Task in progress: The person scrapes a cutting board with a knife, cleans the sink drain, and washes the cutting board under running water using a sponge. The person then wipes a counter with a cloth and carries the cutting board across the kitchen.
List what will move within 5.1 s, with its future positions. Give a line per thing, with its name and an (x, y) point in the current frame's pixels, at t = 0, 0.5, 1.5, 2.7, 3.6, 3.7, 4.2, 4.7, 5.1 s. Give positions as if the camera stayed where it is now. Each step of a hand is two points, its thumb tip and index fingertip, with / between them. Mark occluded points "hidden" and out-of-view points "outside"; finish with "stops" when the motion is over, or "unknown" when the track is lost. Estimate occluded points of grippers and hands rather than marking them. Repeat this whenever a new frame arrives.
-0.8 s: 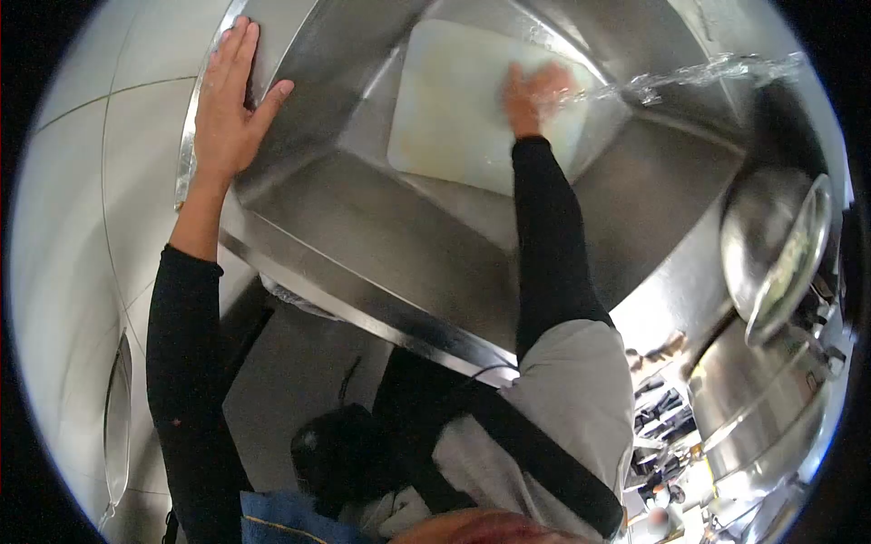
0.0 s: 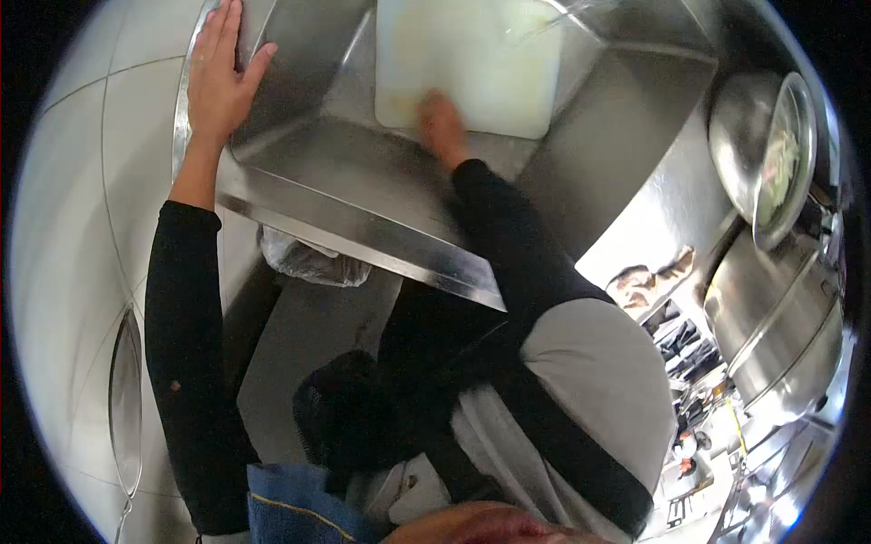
white plastic cutting board: (467, 57) (448, 67) (526, 13) (477, 82) (562, 155) (576, 172) (675, 231) (736, 329) (736, 283)
left hand: (275, 41)/outside (270, 38)/outside (525, 103)/(487, 41) (435, 117)/(425, 91) (512, 81)/(501, 70) (478, 38)/(469, 43) outside/(585, 17) (824, 380)/(828, 304) unknown
right hand: (426, 109)/(431, 95) (498, 87)/(535, 102) outside/(559, 8) outside (596, 152)/(622, 143) (606, 175)/(636, 165) (725, 419)/(750, 390) (759, 419)/(767, 383) (767, 411)/(770, 378)

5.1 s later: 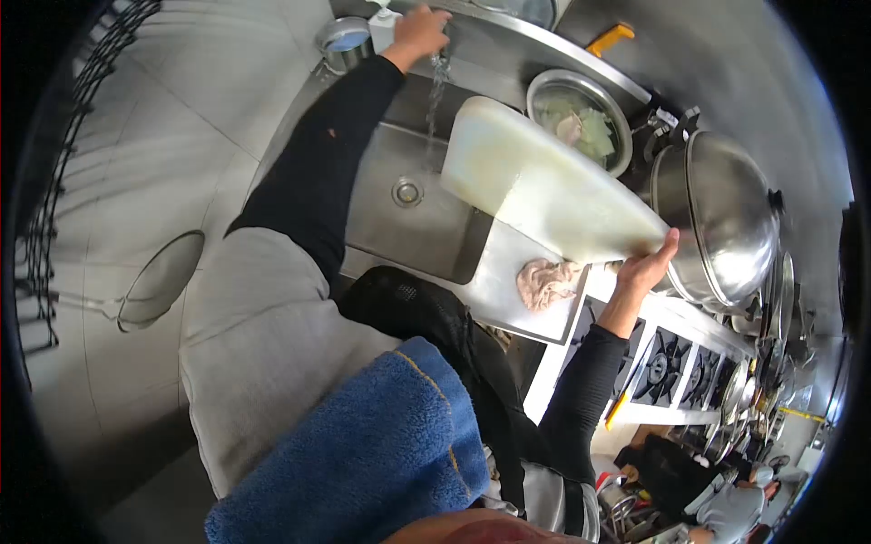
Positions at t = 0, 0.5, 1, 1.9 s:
white plastic cutting board: (544, 184) (543, 189) (547, 197) (658, 337)
left hand: (443, 29)/(439, 13) (402, 143)/(401, 146) (444, 84)/(429, 68) (572, 248)/(596, 235)
right hand: (676, 230)/(663, 221) (671, 256)/(662, 239) (673, 266)/(662, 239) (653, 443)/(669, 410)

